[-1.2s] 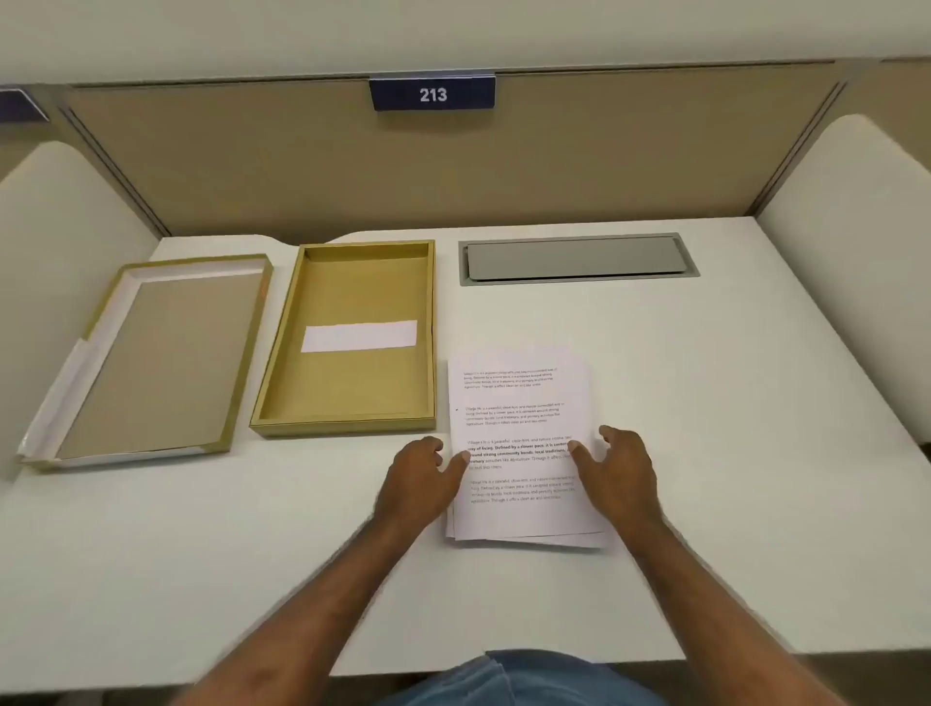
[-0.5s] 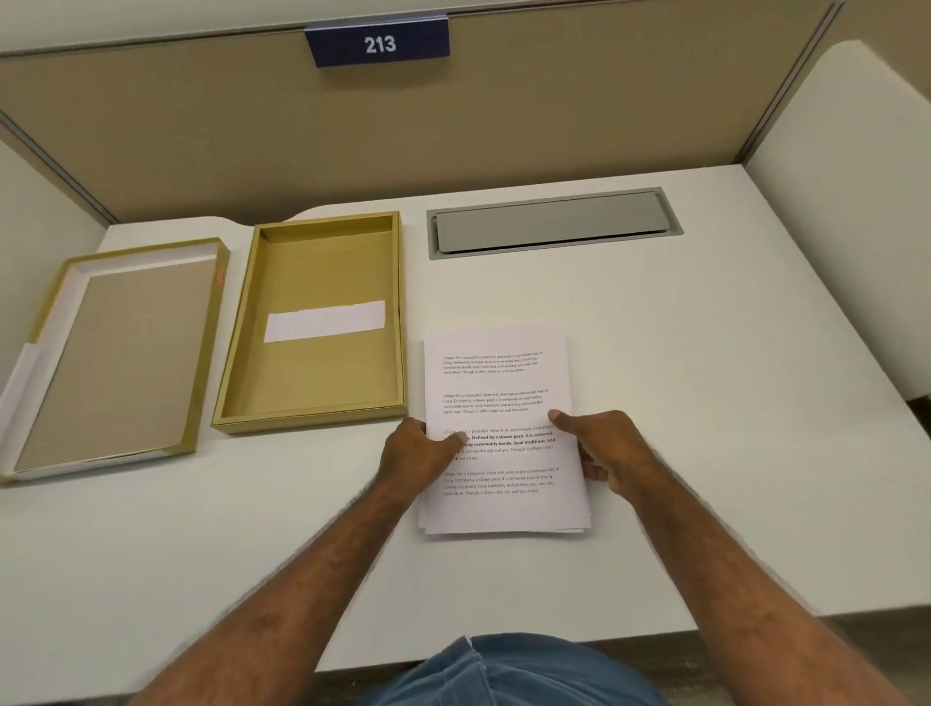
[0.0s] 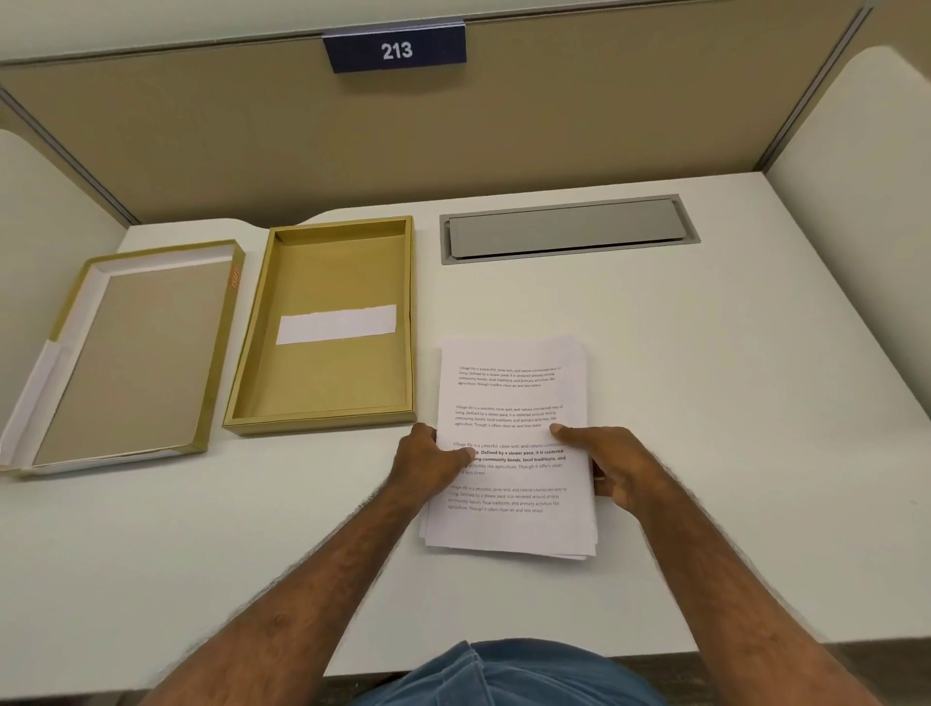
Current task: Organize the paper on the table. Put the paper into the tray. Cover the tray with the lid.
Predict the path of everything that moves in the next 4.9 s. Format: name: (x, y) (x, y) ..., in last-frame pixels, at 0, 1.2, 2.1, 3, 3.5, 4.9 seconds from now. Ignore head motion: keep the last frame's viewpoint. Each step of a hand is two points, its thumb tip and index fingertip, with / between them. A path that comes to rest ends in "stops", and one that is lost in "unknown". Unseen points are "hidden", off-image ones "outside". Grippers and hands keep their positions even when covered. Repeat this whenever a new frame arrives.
stack of printed white paper: (512, 444) (536, 383) (529, 356) (326, 308) (332, 312) (321, 311)
left hand: (473, 451)/(439, 441) (485, 407)/(455, 347) (471, 387)/(458, 371) (272, 324)/(279, 321) (294, 343)/(284, 337) (308, 390)/(265, 337)
right hand: (551, 432)/(554, 435) (577, 414)/(590, 368) (575, 414)/(571, 387) (358, 326)/(362, 318) (355, 325)/(381, 327) (331, 318)/(374, 297)

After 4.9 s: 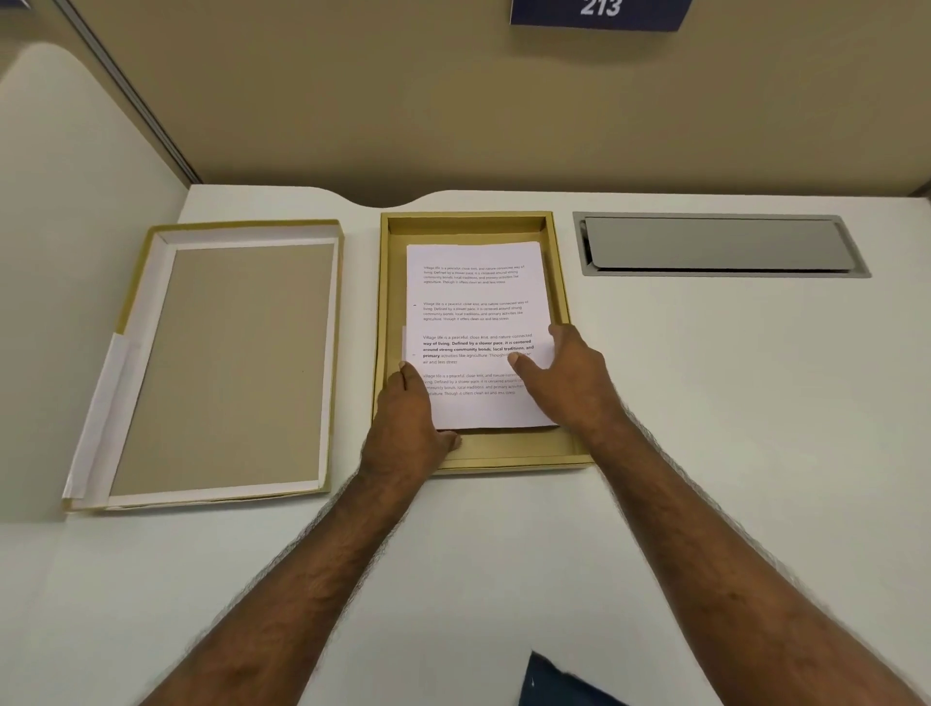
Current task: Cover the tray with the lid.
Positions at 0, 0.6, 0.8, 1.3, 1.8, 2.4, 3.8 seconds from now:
yellow and white box lid: (218, 361) (218, 361) (226, 355) (209, 353) (200, 253) (404, 267) (478, 335)
left hand: (463, 429)/(406, 357) (115, 474)/(75, 482) (117, 485)/(78, 502) (80, 484)/(8, 491) (171, 429)/(246, 436) (296, 360)/(323, 361) (380, 414)/(377, 410)
right hand: (511, 351)/(549, 323) (271, 452)/(286, 412) (240, 483)/(250, 433) (177, 532)/(187, 452) (211, 400)/(197, 378) (553, 256)/(473, 266) (576, 437)/(585, 426)

